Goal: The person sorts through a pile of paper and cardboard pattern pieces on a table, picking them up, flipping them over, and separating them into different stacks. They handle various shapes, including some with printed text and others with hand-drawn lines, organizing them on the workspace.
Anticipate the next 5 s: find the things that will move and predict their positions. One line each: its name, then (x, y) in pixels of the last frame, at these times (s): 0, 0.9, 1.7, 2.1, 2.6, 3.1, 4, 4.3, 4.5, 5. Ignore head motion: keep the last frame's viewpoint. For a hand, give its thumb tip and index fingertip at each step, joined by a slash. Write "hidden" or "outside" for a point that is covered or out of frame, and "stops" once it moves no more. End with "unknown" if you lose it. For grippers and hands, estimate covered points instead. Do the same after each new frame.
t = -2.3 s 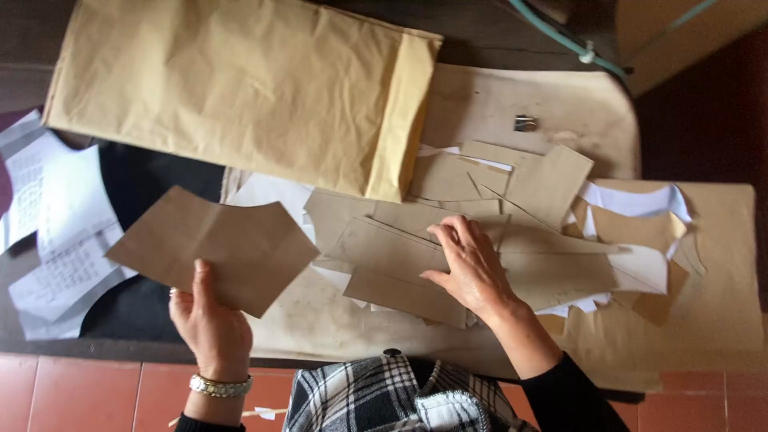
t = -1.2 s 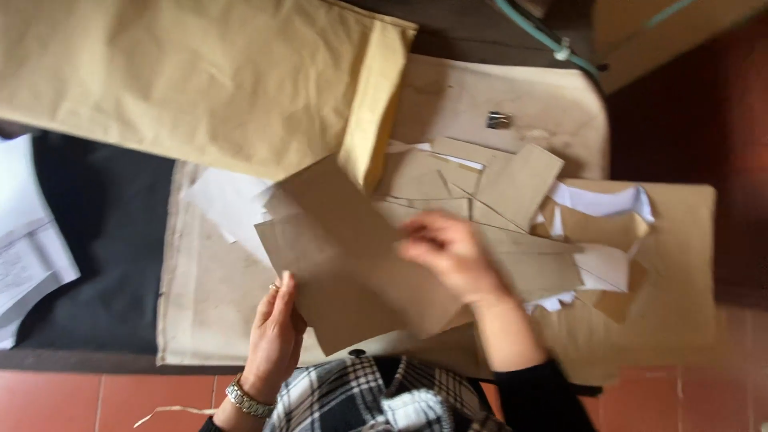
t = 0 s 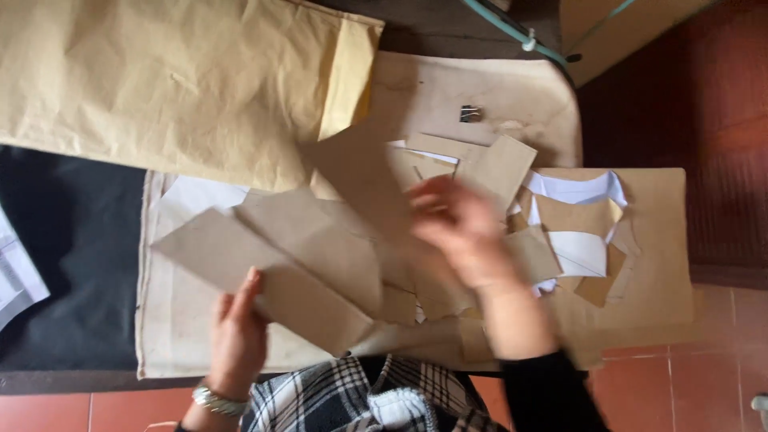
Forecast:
stack of brown pattern pieces: (288, 252) (244, 262) (198, 259) (206, 254) (216, 246) (200, 261) (247, 229) (260, 241) (230, 239) (225, 243)
angular brown pattern piece: (264, 276) (242, 271) hidden hidden hidden hidden hidden hidden hidden hidden
long curved brown pattern piece: (384, 198) (203, 280) (155, 275) hidden hidden hidden hidden hidden hidden hidden
large taped brown bodice pattern: (468, 264) (413, 266) (483, 176) (280, 264) (245, 244) (218, 257) (280, 209) (281, 225) (250, 223) (245, 227)
small brown pattern strips: hidden (419, 188) (419, 188) (419, 188) (428, 214) (458, 197) (283, 234) (275, 255) (240, 252) (232, 258)
V-notched brown pattern piece: hidden hidden hidden hidden hidden (472, 245) (472, 245) (472, 245) (449, 243) (524, 193)
brown bodice pattern with white pleat inserts: (468, 180) (468, 180) (468, 180) (468, 180) (468, 180) (468, 180) (468, 180) (468, 180) (468, 180) (456, 195)
left hand: (258, 312)/(254, 273) (208, 277)/(198, 273) (176, 274)/(158, 299) (177, 282)/(225, 242) (214, 276)/(205, 252) (182, 292)/(162, 280) (259, 264)/(235, 286) (250, 268)/(227, 282) (214, 272)/(198, 273) (206, 281)/(193, 286)
right hand: (413, 224)/(412, 196) (438, 216)/(451, 209) (574, 183)/(569, 167) (333, 223)/(330, 210) (436, 222)/(452, 210) (471, 226)/(485, 214) (335, 252)/(345, 233) (437, 233)/(468, 203) (447, 234)/(466, 224) (578, 185)/(611, 182)

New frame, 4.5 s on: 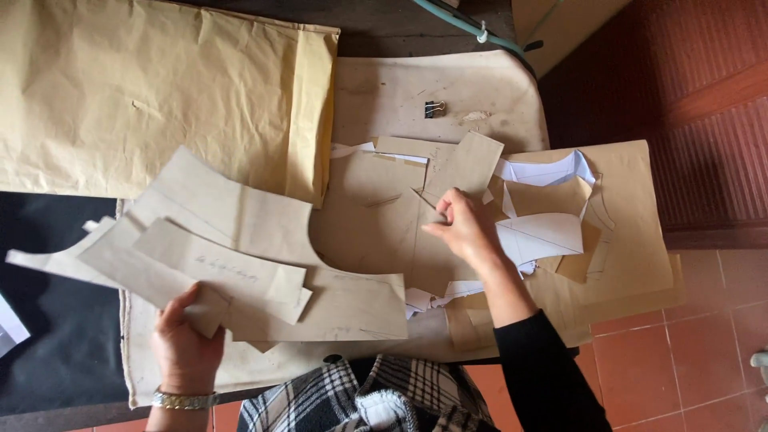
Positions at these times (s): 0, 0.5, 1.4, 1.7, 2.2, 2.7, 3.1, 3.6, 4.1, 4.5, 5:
stack of brown pattern pieces: (210, 258) (205, 262) (253, 264) (203, 274) (181, 273) (221, 249) (218, 225) (188, 226) (217, 229) (213, 216) (204, 181)
large taped brown bodice pattern: (228, 240) (223, 244) (255, 223) (194, 233) (169, 224) (229, 194) hidden hidden hidden hidden hidden
V-notched brown pattern piece: (402, 234) (424, 176) (281, 281) (229, 290) (199, 295) (241, 278) (144, 240) hidden hidden hidden hidden
brown bodice pattern with white pleat inserts: (426, 174) (420, 194) (414, 212) (418, 214) (430, 220) (491, 215) (321, 259) (293, 291) (336, 286) (355, 290) (336, 262)
left hand: (197, 292)/(180, 295) (189, 302)/(177, 308) (236, 288)/(231, 276) (188, 307)/(173, 290) (162, 303)/(150, 295) (208, 272)/(198, 287) (232, 263)/(231, 253) (237, 263)/(237, 253) (237, 274)/(236, 265) (235, 285)/(234, 277) (230, 255)/(222, 244)
right hand: (425, 229)/(442, 218) (529, 167)/(559, 161) (439, 244)/(477, 237) (441, 243)/(473, 238) (499, 238)/(515, 217) (541, 272)/(556, 263) (415, 289)/(420, 277) (387, 304)/(401, 284) (430, 281)/(439, 280) (443, 265)/(456, 264) (435, 230)/(435, 219)

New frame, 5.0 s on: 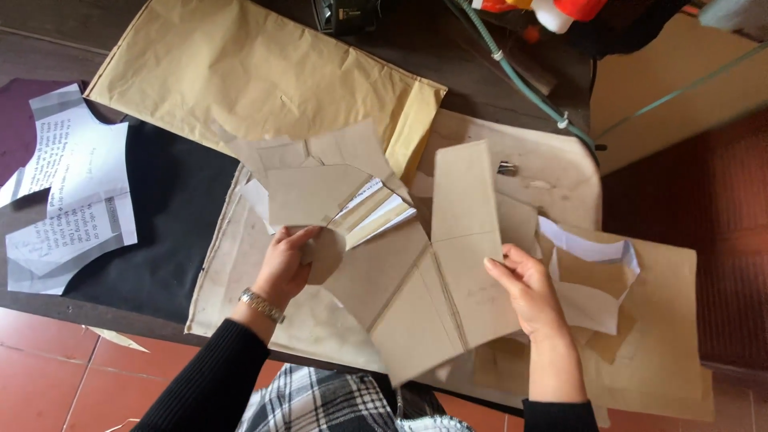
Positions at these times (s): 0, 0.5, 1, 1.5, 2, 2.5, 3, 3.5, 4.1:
stack of brown pattern pieces: (318, 168) (313, 167) (315, 179) (308, 167) (314, 177) (305, 183) (312, 183) (317, 200) (307, 209)
brown bodice pattern with white pleat inserts: (408, 258) (401, 253) (387, 240) (392, 250) (390, 241) (362, 224) (361, 230) (359, 244) (343, 241)
left hand: (316, 231)/(309, 221) (304, 209)/(307, 209) (309, 218)/(312, 216) (302, 212)/(307, 213) (309, 217)/(311, 218) (263, 184)/(311, 197) (264, 191)/(315, 212) (293, 224)/(301, 232) (305, 252)/(303, 237)
right hand: (491, 262)/(493, 253) (474, 267)/(480, 261) (449, 240)/(451, 230) (464, 260)/(466, 252) (453, 242)/(460, 235) (418, 216)/(420, 208) (420, 222)/(421, 213) (421, 234)/(424, 211) (405, 231)/(411, 230)

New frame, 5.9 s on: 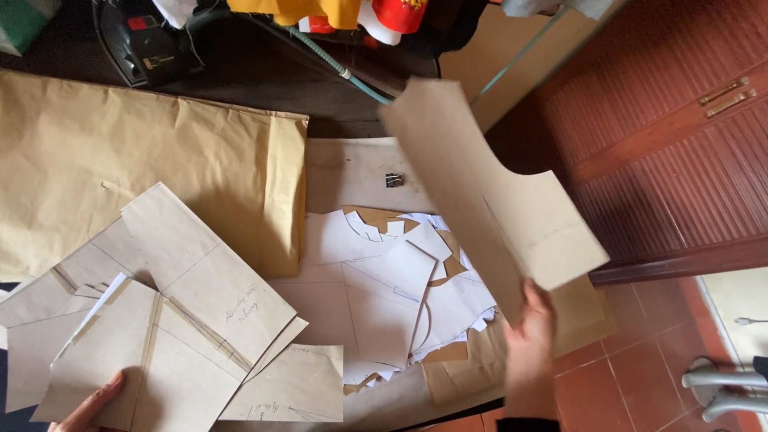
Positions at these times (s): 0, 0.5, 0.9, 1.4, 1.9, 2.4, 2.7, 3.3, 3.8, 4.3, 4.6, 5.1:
stack of brown pattern pieces: hidden hidden hidden (142, 337) (85, 361) (109, 352) (138, 328) (189, 285) (131, 320) (95, 340) (86, 338) (111, 331)
brown bodice pattern with white pleat inserts: hidden hidden hidden (162, 337) (108, 351) (123, 345) (158, 308) (221, 244) (166, 261) (119, 266) (105, 267) (130, 268)
brown bodice pattern with drawn dart: (492, 198) (393, 183) (349, 167) stops
curved white pattern piece: (366, 306) (366, 306) (366, 306) (351, 313) (323, 339) (423, 320) (480, 284) (181, 353) (156, 373) (120, 392) (111, 392) (137, 385)
white pattern with strip and blue markings: hidden hidden hidden hidden (310, 326) (310, 326) (310, 326) (310, 326) (310, 326) (324, 318) (325, 315) (319, 308)
right hand: (512, 289)/(521, 276) (339, 231)/(334, 226) (256, 231)/(242, 229) (412, 278)/(423, 266) (394, 309)/(409, 289) (509, 305)/(505, 292) (571, 307)/(563, 296) (317, 307)/(319, 290) (391, 273)/(387, 268) (389, 296)/(398, 287) (431, 279)/(439, 280) (440, 275)/(441, 277)

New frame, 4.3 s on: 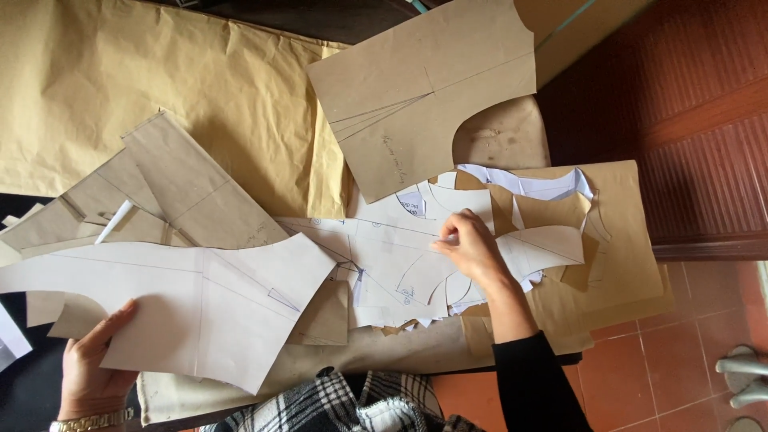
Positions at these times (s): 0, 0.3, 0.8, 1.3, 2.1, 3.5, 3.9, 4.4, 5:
stack of brown pattern pieces: (162, 258) (154, 256) (175, 252) (175, 255) (245, 223) (285, 248) (210, 245) (192, 257) (180, 265)
brown bodice pattern with white pleat inserts: (180, 192) (167, 192) (189, 195) (184, 191) (274, 160) (323, 141) (248, 138) (209, 156) (183, 152)
curved white pattern piece: (192, 306) (183, 305) (203, 302) (199, 302) (274, 279) (290, 347) hidden hidden hidden
white pattern with strip and blue markings: (390, 258) (391, 255) (397, 245) (380, 249) (731, 188) (284, 248) (226, 242) (200, 265) (187, 273)
white pattern with printed fan inserts: (414, 200) (414, 200) (414, 200) (414, 200) (414, 200) hidden (392, 256) (374, 255) (463, 244)
left hand: (130, 304)/(123, 313) (120, 308)/(117, 312) (138, 303)/(131, 319) (139, 302)/(128, 316) (220, 262)/(210, 258) (248, 259)/(247, 253) (182, 277)/(175, 289) (147, 291)/(132, 302) (131, 306)/(129, 314)
right hand: (436, 246)/(446, 238) (482, 234)/(490, 235) (496, 230)/(496, 232) (421, 262)/(432, 275) (747, 88)/outside (406, 248)/(406, 240) (446, 240)/(437, 237) (435, 263)/(434, 254) (578, 280)/(573, 271)

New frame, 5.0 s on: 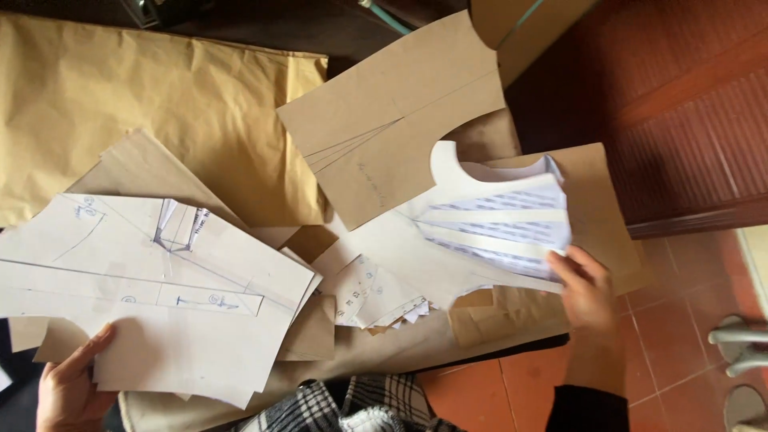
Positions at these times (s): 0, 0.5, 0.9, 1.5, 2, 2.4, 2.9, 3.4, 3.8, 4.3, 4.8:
stack of brown pattern pieces: (156, 282) (196, 270) (266, 252) (260, 264) (258, 256) (250, 259) stops
brown bodice pattern with white pleat inserts: (150, 168) (220, 156) (288, 151) hidden hidden hidden hidden hidden hidden hidden hidden
white pattern with strip and blue markings: (162, 288) (202, 270) (260, 252) (212, 307) (108, 187) (93, 189) stops
white pattern with printed fan inserts: (438, 234) (552, 243) (601, 260) (279, 245) (283, 236) (273, 238) (284, 238) stops
left hand: (108, 326)/(106, 335) (156, 301)/(149, 308) (212, 273)/(208, 261) (216, 269)/(210, 255) (213, 269)/(208, 256) (209, 268)/(210, 266) (207, 270)/(213, 263) stops
right hand: (547, 257)/(543, 249) (692, 283)/(688, 287) (637, 57)/(611, 72) (83, 129)/(57, 115) (391, 212)/(389, 203) (371, 226)/(373, 224) (352, 237)/(392, 234) (355, 242)/(390, 244) (353, 242)/(383, 249) (354, 242)/(371, 252) (352, 243)/(363, 255)

